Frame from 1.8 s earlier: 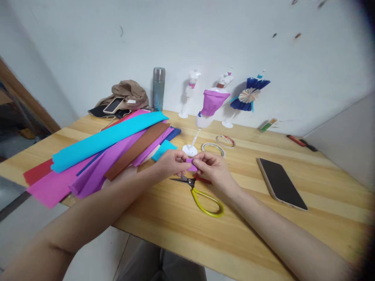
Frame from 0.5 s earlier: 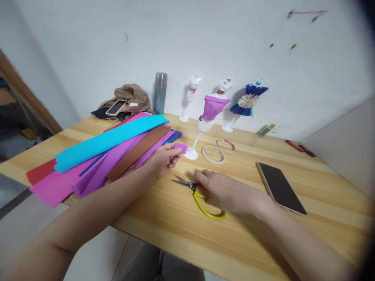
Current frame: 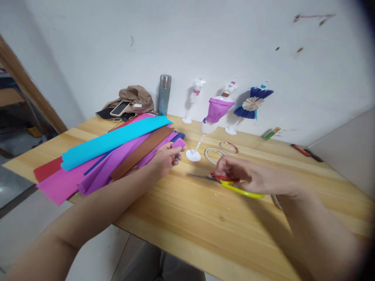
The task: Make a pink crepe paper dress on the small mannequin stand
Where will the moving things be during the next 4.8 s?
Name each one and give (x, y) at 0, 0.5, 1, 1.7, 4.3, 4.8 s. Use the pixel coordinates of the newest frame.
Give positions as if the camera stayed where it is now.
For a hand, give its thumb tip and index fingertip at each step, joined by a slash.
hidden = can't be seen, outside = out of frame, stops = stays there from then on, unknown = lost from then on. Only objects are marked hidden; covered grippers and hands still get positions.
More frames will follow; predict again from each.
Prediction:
small pink-purple crepe paper piece: (179, 144) (181, 144) (187, 149) (198, 166) (198, 167) (185, 148)
scissors with yellow and red handles: (226, 182) (215, 178) (204, 174) (216, 168) stops
left hand: (183, 147)/(180, 146) (189, 146)/(182, 148) (194, 154)/(187, 155) (200, 174)/(195, 172) (198, 171)/(192, 176) (187, 152)/(184, 159)

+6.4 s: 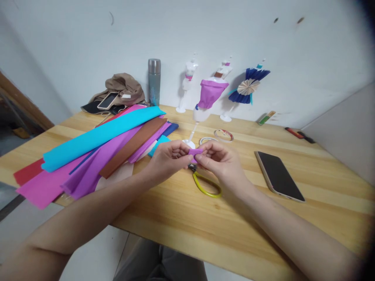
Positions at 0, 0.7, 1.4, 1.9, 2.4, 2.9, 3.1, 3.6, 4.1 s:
left hand: (198, 160)/(192, 157) (196, 157)/(192, 154) (201, 156)/(189, 164) (197, 157)/(187, 165) (198, 161)/(189, 163) stops

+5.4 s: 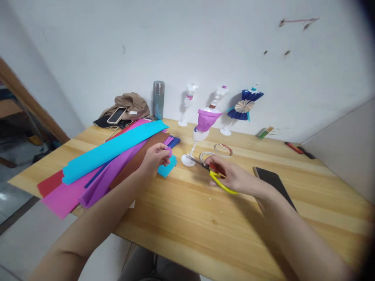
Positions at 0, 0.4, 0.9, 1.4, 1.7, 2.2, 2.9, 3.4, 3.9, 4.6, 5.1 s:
small pink-purple crepe paper piece: (168, 151) (208, 145) (218, 144) (213, 140) (210, 139) (207, 140) (207, 141) (204, 138) stops
scissors with yellow and red handles: (213, 172) (233, 165) (235, 166) (230, 162) (225, 160) (224, 161) (225, 160) (223, 158) (220, 159) stops
left hand: (176, 152)/(169, 152) (215, 148)/(206, 146) (225, 152)/(219, 146) (218, 148)/(212, 141) (214, 145)/(207, 141) (213, 146)/(204, 141) (213, 141)/(200, 136) (207, 142)/(203, 149) stops
right hand: (208, 181)/(204, 170) (220, 170)/(225, 155) (216, 169)/(221, 155) (209, 164)/(217, 153) (206, 162)/(213, 151) (203, 164)/(212, 156) (206, 165)/(212, 162) (206, 162)/(210, 159) (201, 165)/(207, 158) (206, 168)/(210, 162) (203, 166)/(209, 160)

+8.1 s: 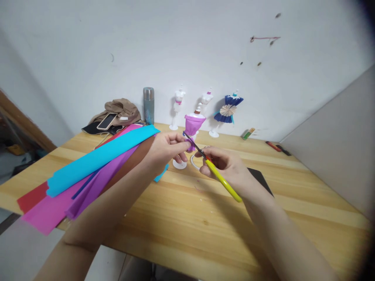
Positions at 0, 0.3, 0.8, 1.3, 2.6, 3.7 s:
left hand: (192, 145)/(188, 147) (194, 145)/(188, 147) (195, 145)/(188, 148) (196, 146)/(190, 146) (195, 144)/(192, 148) (202, 147)/(194, 151)

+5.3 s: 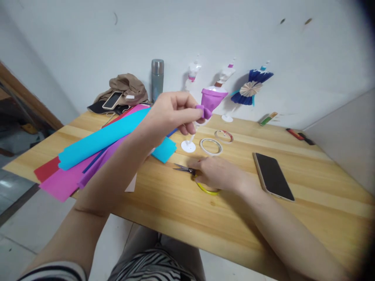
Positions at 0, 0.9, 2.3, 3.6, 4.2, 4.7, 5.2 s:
small pink-purple crepe paper piece: (203, 113) (208, 126) (217, 134) (213, 136) (214, 137) (212, 137) (206, 126)
left hand: (203, 111)/(199, 118) (209, 127)/(206, 132) (221, 131)/(209, 139) (226, 138)/(209, 139) (224, 131)/(208, 140) (227, 129)/(210, 141) (215, 124)/(205, 130)
right hand: (199, 175)/(194, 175) (195, 159)/(188, 162) (218, 130)/(212, 134) (214, 134)/(218, 142) (211, 141)/(217, 144) (212, 138)/(219, 144) (200, 167)/(198, 163)

